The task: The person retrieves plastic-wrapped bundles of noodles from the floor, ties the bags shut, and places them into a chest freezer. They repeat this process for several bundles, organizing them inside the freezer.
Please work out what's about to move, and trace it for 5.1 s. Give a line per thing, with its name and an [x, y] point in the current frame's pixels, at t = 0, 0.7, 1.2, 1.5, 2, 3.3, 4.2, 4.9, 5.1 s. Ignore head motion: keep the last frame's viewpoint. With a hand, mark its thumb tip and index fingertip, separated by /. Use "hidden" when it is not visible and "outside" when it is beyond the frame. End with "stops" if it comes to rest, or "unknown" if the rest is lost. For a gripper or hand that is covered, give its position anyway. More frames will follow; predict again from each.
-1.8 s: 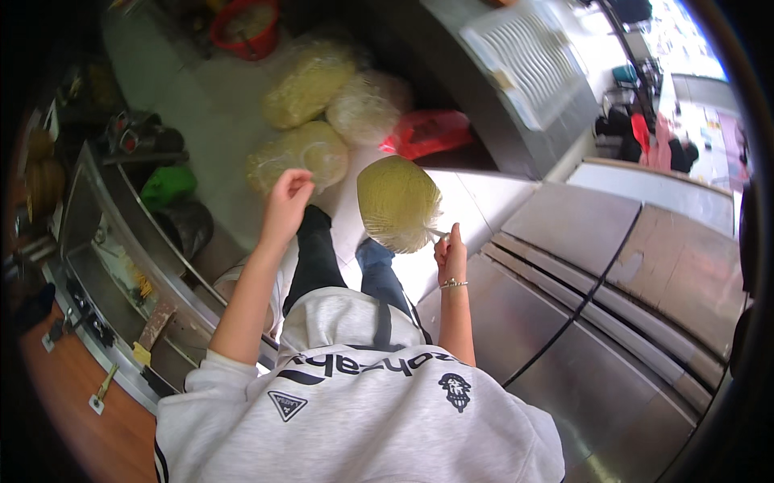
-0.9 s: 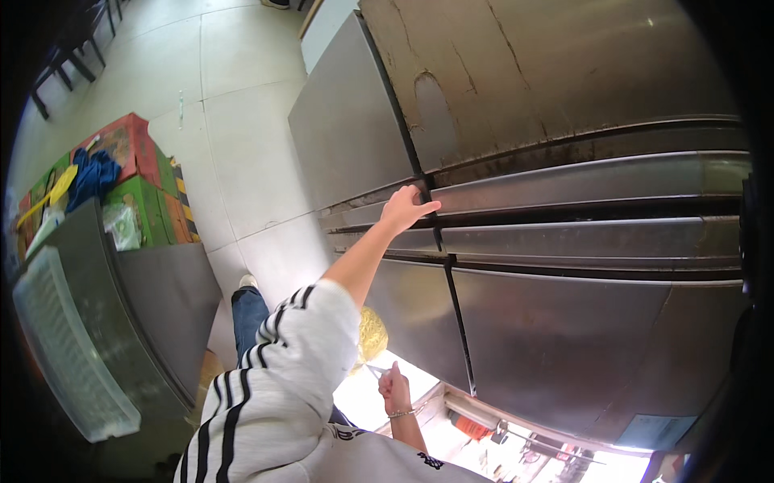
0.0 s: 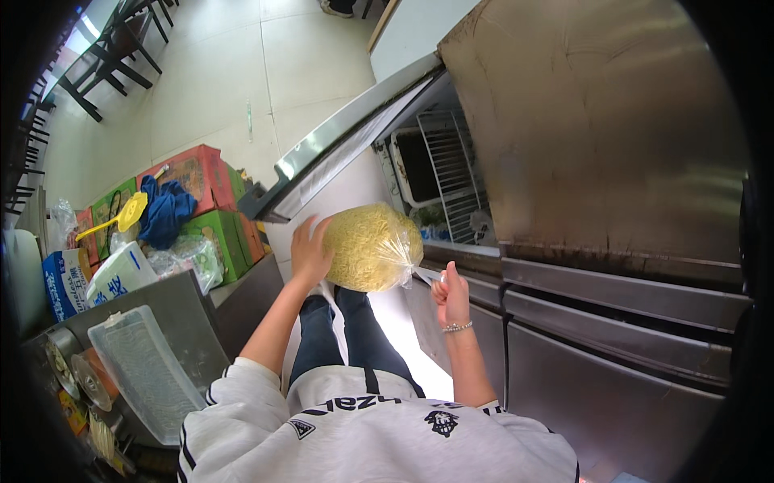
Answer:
round bag of yellow noodles: [369, 246] [440, 141] [481, 137] [489, 133] [485, 140] stops
round bag of yellow noodles: hidden hidden hidden hidden hidden [245, 384] [255, 359] [263, 431] [279, 462]
left hand: [327, 250]/[324, 220] [443, 185]/[421, 173] [485, 161]/[464, 150] [446, 165]/[447, 156] [357, 226]/[357, 228] [349, 443]/[351, 442] [354, 442]/[355, 441] [357, 457]/[359, 455] [323, 467]/[319, 466]
right hand: [452, 262]/[451, 288] [432, 178]/[441, 177] [488, 190]/[489, 187] [507, 155]/[516, 157] [394, 211]/[394, 210] [272, 396]/[274, 392] [261, 348]/[265, 341] [269, 418]/[276, 417] [286, 448]/[296, 443]

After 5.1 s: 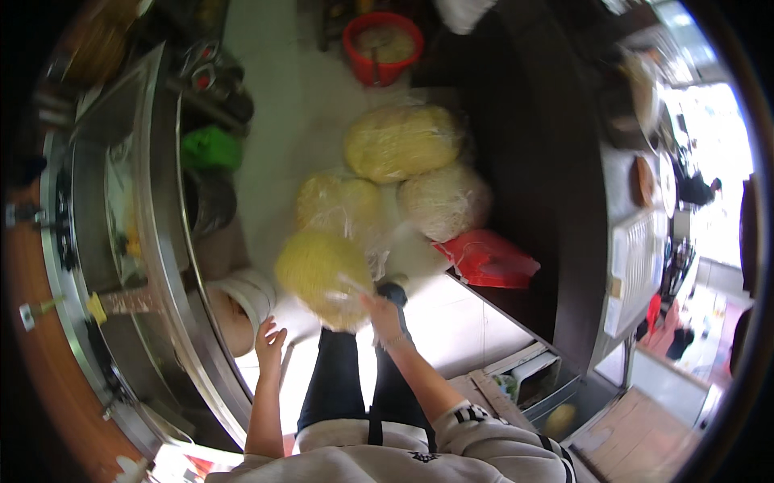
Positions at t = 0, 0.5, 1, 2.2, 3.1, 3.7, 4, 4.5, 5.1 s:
round bag of yellow noodles: [323, 275] [468, 345] [548, 394] [532, 440] stops
clear bag of skewered food: [537, 434] [537, 434] [537, 434] [537, 434] [520, 441] [533, 435] [533, 435] [533, 435] [525, 441]
small bag of brown food: hidden hidden hidden [500, 460] [500, 460] [508, 457] [494, 456] [510, 456] [520, 451]
left hand: [285, 333]/[273, 318] [397, 352]/[402, 315] [505, 393]/[509, 366] [521, 443]/[530, 436] [491, 456]/[488, 456] [510, 452]/[507, 452] [497, 451]/[494, 451] [512, 442]/[510, 443] [490, 459]/[487, 463]
right hand: [362, 298]/[364, 310] [456, 376]/[458, 385] [545, 405]/[540, 414] [532, 420]/[533, 418] [509, 408]/[508, 406] [505, 404]/[505, 401] [528, 426]/[531, 425] [526, 423]/[530, 422] [512, 424]/[513, 426]

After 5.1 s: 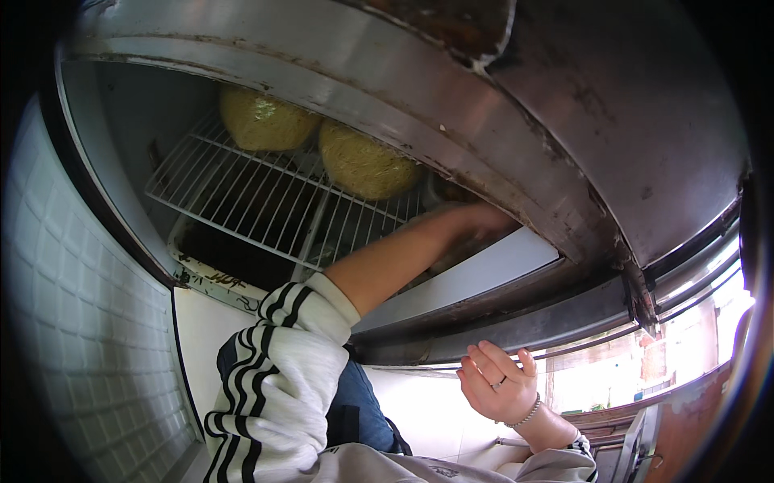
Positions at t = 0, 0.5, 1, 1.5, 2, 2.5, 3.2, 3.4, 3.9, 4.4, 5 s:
clear bag of skewered food: [460, 245] [437, 222] [441, 232] [422, 255] [422, 255] [422, 255] [422, 255] [422, 255] [422, 255] [422, 255] hidden
small bag of brown food: [450, 190] [450, 190] [450, 190] [454, 182] [453, 179] [456, 175] [459, 167] [456, 168] [451, 171] [446, 196] hidden
left hand: [501, 234]/[502, 220] [497, 255]/[500, 240] [469, 279]/[475, 260] [503, 206]/[500, 184] [491, 206]/[486, 182] [485, 237]/[481, 190] [489, 191]/[485, 182] [484, 203]/[483, 197] [477, 203]/[473, 186] [295, 240]/[290, 229] unknown
right hand: [468, 372]/[471, 368] [456, 361]/[458, 356] [448, 361]/[449, 357] [520, 359]/[554, 358] [501, 357]/[526, 355] [503, 360]/[516, 358] [501, 359]/[513, 356] [500, 360]/[512, 357] [494, 360]/[516, 356] [495, 391]/[498, 365] [397, 459]/[396, 454]

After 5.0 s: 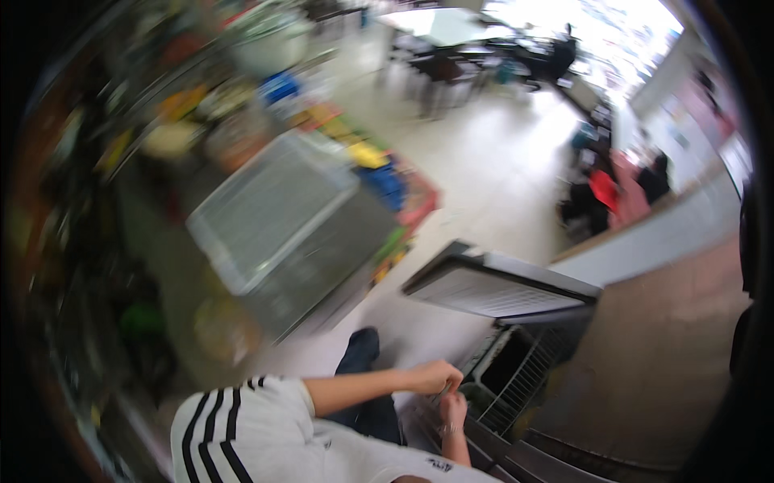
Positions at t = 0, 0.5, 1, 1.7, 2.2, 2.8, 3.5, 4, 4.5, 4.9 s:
oblong bag of yellow noodles: hidden hidden [233, 312] [221, 312] [229, 314] [225, 315] [190, 326] [207, 371] [375, 410] [468, 384]
large clear plastic bag: [227, 330] [227, 330] [236, 338] [259, 344] stops
left hand: [442, 383]/[447, 390] [214, 392]/[220, 393] [239, 464]/[241, 462] [235, 454]/[239, 454] [218, 432]/[220, 430] [214, 404]/[213, 401] [216, 395]/[218, 396] [187, 385]/[199, 382] [315, 404]/[329, 405] [414, 409]/[412, 384]
right hand: [445, 397]/[445, 398] [276, 385]/[277, 387] [242, 339]/[242, 339] [217, 323]/[218, 324] [226, 334]/[228, 335] [228, 328]/[230, 332] [210, 349]/[214, 355] [202, 393]/[215, 406] [337, 424]/[348, 431] [440, 413]/[449, 417]

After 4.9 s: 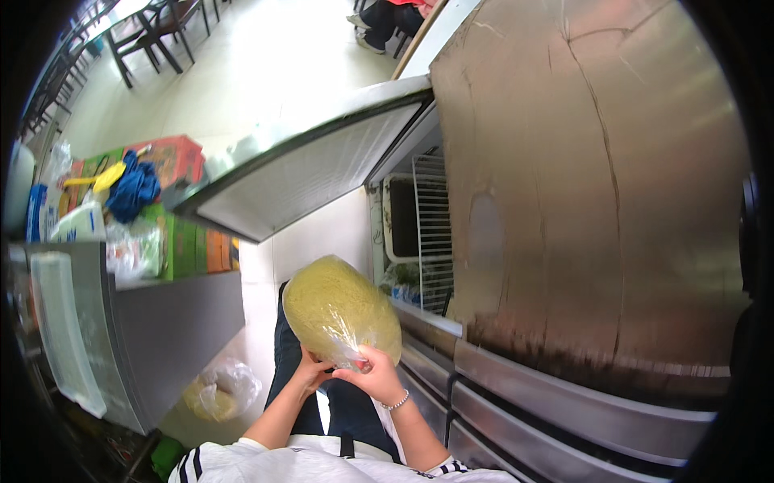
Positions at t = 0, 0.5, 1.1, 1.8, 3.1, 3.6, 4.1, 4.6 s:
oblong bag of yellow noodles: [341, 312] [417, 180] [435, 201] stops
oblong bag of yellow noodles: [212, 397] [212, 397] [212, 397] [212, 397] [212, 397] [225, 378] [213, 392] [193, 448]
large clear plastic bag: [224, 390] [224, 390] [224, 390] [224, 390] [222, 387] [218, 384] [201, 406] [199, 448]
left hand: [334, 361]/[315, 333] [407, 232]/[394, 203] [419, 227]/[414, 209] [250, 380]/[258, 391] [312, 470]/[311, 466] [294, 463]/[295, 460] [287, 476]/[285, 473] [229, 434]/[232, 427]
right hand: [335, 372]/[352, 364] [413, 223]/[434, 217] [398, 292]/[402, 291] [338, 342]/[335, 343] [233, 384]/[234, 384] [225, 381]/[221, 372] [217, 396]/[220, 392] [204, 441]/[204, 440]

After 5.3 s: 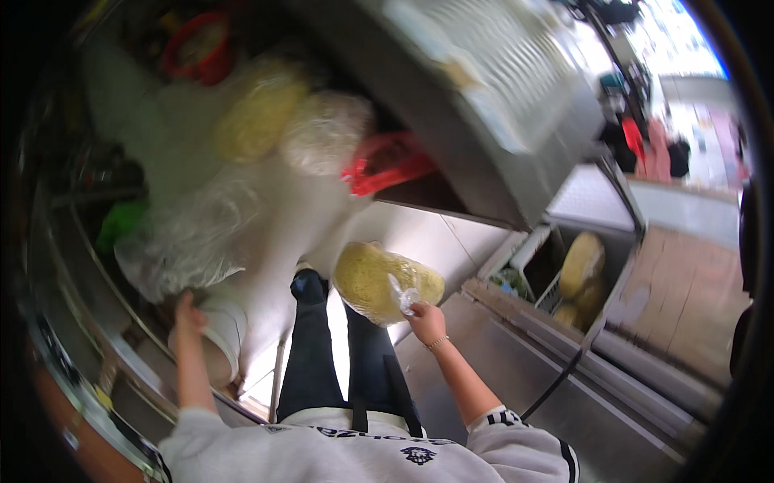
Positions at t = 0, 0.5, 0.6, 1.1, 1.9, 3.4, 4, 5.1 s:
oblong bag of yellow noodles: [386, 283] [477, 285] [501, 284] [561, 280] [561, 300] [560, 303] [560, 303] hidden
large clear plastic bag: [193, 235] [218, 222] stops
left hand: [189, 291]/[194, 293] [422, 266]/[413, 239] [447, 268]/[438, 240] [534, 263]/[525, 243] [546, 288]/[542, 272] [528, 217]/[520, 222] [317, 312]/[322, 303] [271, 124]/[273, 124]
right hand: [405, 312]/[410, 311] [492, 304]/[490, 311] [516, 300]/[516, 306] [562, 299]/[565, 305] [576, 321]/[573, 327] [525, 261]/[522, 260] [420, 274]/[418, 276] [291, 80]/[289, 73]

